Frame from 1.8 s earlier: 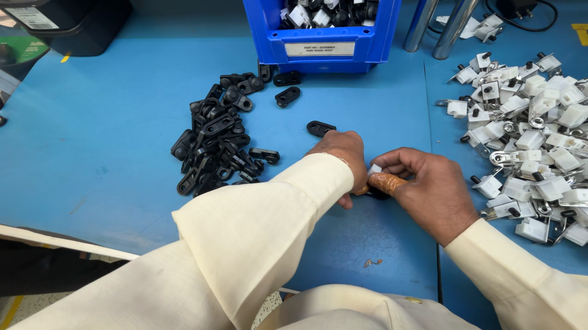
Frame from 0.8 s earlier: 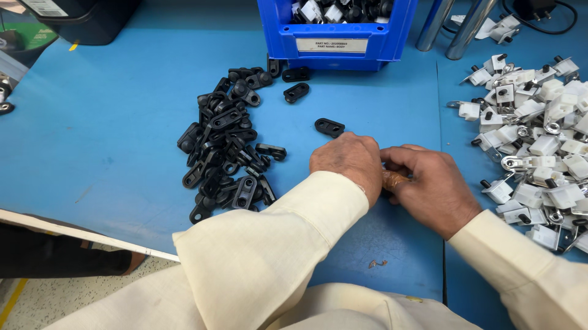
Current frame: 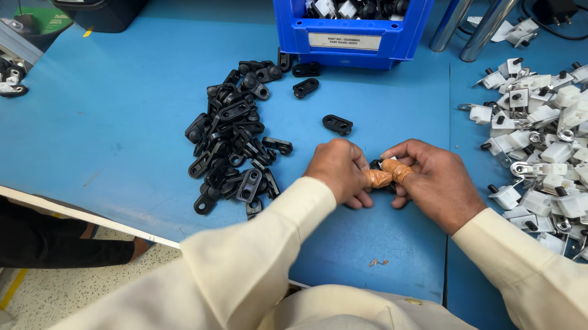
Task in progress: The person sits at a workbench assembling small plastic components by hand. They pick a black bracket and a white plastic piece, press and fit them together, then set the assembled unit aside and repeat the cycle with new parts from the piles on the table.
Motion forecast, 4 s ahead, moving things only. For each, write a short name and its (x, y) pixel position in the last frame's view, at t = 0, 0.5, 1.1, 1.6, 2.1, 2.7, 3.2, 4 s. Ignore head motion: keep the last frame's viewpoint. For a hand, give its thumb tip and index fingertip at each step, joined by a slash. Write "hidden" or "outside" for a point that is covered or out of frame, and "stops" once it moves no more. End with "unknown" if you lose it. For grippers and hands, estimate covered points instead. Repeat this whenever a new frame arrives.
black plastic bracket: (381, 176) (383, 182) (378, 178) (361, 161) (381, 166) (375, 157) (379, 156) (396, 161)
white plastic piece with metal tab: (386, 163) (389, 161) (380, 168) (367, 157) (378, 160) (376, 149) (378, 149) (396, 165)
left hand: (370, 177)/(368, 176) (366, 171)/(372, 174) (379, 184)/(372, 182) (364, 172)/(347, 155) (383, 169)/(371, 152) (373, 166)/(370, 138) (390, 164)/(371, 147) (388, 179)/(386, 167)
right hand: (394, 170)/(385, 162) (382, 167)/(382, 160) (388, 159)/(380, 161) (396, 144)/(388, 151) (404, 157)/(391, 155) (396, 170)/(391, 166) (402, 161)/(395, 164) (421, 154)/(414, 157)

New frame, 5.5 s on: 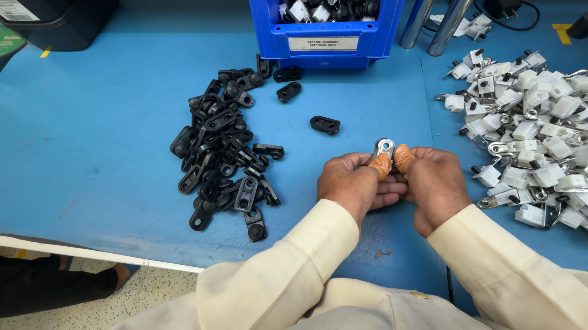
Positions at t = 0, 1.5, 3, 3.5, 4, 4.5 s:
black plastic bracket: (383, 154) (387, 162) (386, 166) (370, 163) (352, 152) hidden
white plastic piece with metal tab: (384, 150) (389, 162) (389, 166) (377, 166) (361, 148) hidden
left hand: (375, 170)/(384, 159) (386, 172)/(378, 170) (391, 177)/(384, 178) (372, 181)/(369, 169) (348, 167)/(352, 142) (306, 166)/(307, 164)
right hand: (407, 164)/(392, 159) (417, 145)/(404, 155) (401, 153)/(395, 162) (391, 149)/(382, 156) (382, 152)/(372, 145) (341, 105)/(344, 91)

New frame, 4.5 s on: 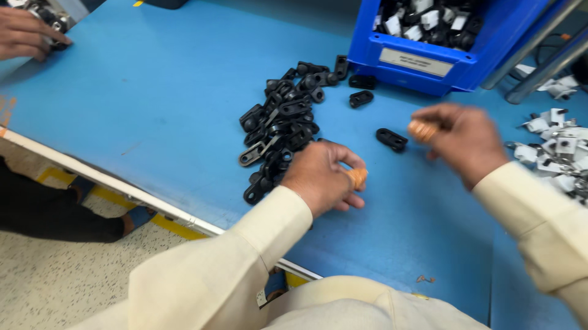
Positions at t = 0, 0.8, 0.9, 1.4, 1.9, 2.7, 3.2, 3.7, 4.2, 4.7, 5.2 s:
black plastic bracket: (391, 139) (401, 189) (398, 191) (396, 198) (402, 200) (434, 209) (425, 199) (430, 211) (422, 197) (424, 209) (427, 205)
white plastic piece with metal tab: (525, 153) (525, 153) (525, 153) (525, 153) (451, 182) (448, 197) (438, 192) (434, 198) (432, 188) (430, 193) (425, 188)
left hand: (364, 173)/(362, 172) (388, 192)/(389, 183) (388, 194)/(387, 183) (390, 197)/(386, 186) (396, 191)/(388, 191) (422, 205)/(410, 202) (416, 192)/(411, 209) (420, 190)/(418, 200) (422, 209)/(415, 209) (418, 194)/(415, 198) (427, 201)/(419, 203)
right hand: (409, 125)/(414, 113) (513, 152)/(512, 138) (507, 139)/(509, 128) (456, 190)/(464, 163) (446, 191)/(452, 169) (447, 206)/(457, 187) (444, 203)/(449, 181) (442, 207)/(434, 188) (441, 198)/(435, 185) (437, 194)/(430, 180) (436, 190)/(429, 186)

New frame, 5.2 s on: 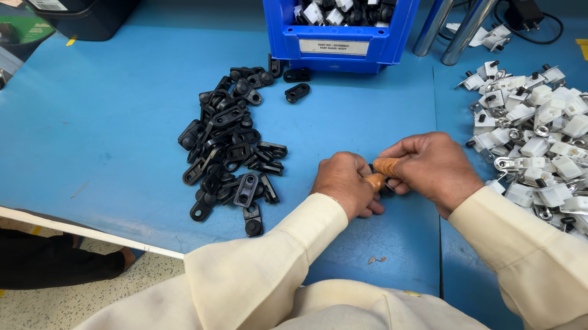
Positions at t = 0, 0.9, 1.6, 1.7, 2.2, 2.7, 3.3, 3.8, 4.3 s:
black plastic bracket: (382, 183) (357, 166) (362, 165) (358, 164) (362, 160) (360, 155) (363, 171) (368, 170) (379, 167)
white plastic piece with metal tab: (377, 167) (363, 161) (362, 162) (357, 161) (357, 154) (360, 151) (375, 174) hidden hidden
left hand: (379, 180)/(374, 183) (366, 175)/(364, 182) (367, 174)/(365, 181) (364, 172)/(363, 182) (365, 167)/(362, 178) (360, 175)/(367, 170) (361, 180)/(358, 153) (380, 173)/(377, 168) (378, 180)/(376, 174)
right hand: (388, 167)/(382, 163) (385, 141)/(381, 148) (386, 158)/(376, 162) (385, 156)/(373, 166) (387, 158)/(376, 170) (386, 163)/(379, 172) (385, 168)/(385, 170) (397, 166)/(394, 169) (395, 161)/(391, 168)

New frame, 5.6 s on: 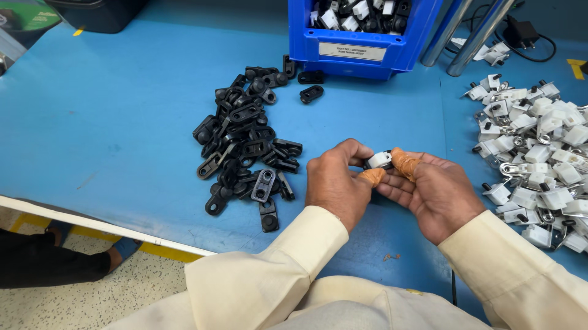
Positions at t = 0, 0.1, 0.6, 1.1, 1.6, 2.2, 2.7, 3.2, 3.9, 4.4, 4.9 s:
black plastic bracket: (311, 93) (311, 93) (311, 93) (313, 95) (360, 175) (359, 175) (358, 175) (407, 193) (408, 192) (401, 185) (395, 191)
white plastic piece with metal tab: (498, 193) (498, 193) (498, 193) (498, 193) (490, 183) (413, 161) (418, 149) (421, 176) (422, 179) (416, 175) (404, 183)
left hand: (378, 169)/(371, 155) (373, 178)/(365, 167) (303, 118)/(303, 119) (311, 107)/(304, 89) (365, 165)/(366, 153) (360, 167)/(348, 163) (350, 169)/(343, 161) (392, 182)/(385, 179) (401, 185)/(387, 190) (387, 181)/(390, 190) (382, 179)/(383, 189)
right hand: (404, 159)/(394, 157) (393, 161)/(385, 162) (397, 89)/(393, 91) (490, 204)/(496, 184) (475, 194)/(486, 179) (407, 173)/(413, 154) (413, 162)/(417, 141) (421, 185)/(425, 165) (419, 188)/(425, 167) (412, 187)/(418, 165) (407, 194)/(399, 175)

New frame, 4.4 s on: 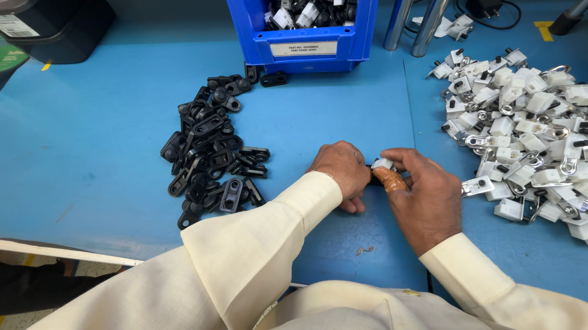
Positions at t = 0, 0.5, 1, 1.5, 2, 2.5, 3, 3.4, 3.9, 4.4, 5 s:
black plastic bracket: (374, 175) (368, 182) (366, 168) (376, 175) (370, 180) (367, 172) (366, 169) (365, 163) (350, 161) (343, 164) (347, 159)
white plastic piece with metal tab: (382, 165) (371, 175) (373, 159) (372, 158) (369, 158) (372, 158) (366, 158) (361, 157) (354, 157) (338, 161) (347, 155)
left hand: (360, 173)/(365, 181) (355, 172)/(359, 181) (374, 185)/(364, 187) (360, 173)/(362, 174) (352, 179)/(358, 171) (365, 174)/(359, 182) (373, 173)/(363, 182) (371, 174)/(368, 177) (357, 172)/(357, 177) (343, 171)/(338, 177) (348, 171)/(344, 172)
right hand: (384, 176)/(387, 153) (380, 184)/(369, 166) (383, 167)/(374, 150) (382, 160)/(370, 150) (373, 164)/(368, 151) (377, 163)/(372, 163) (372, 158)/(375, 166) (374, 156)/(379, 163) (368, 153)/(367, 167) (380, 164)/(365, 163) (377, 167)/(364, 161)

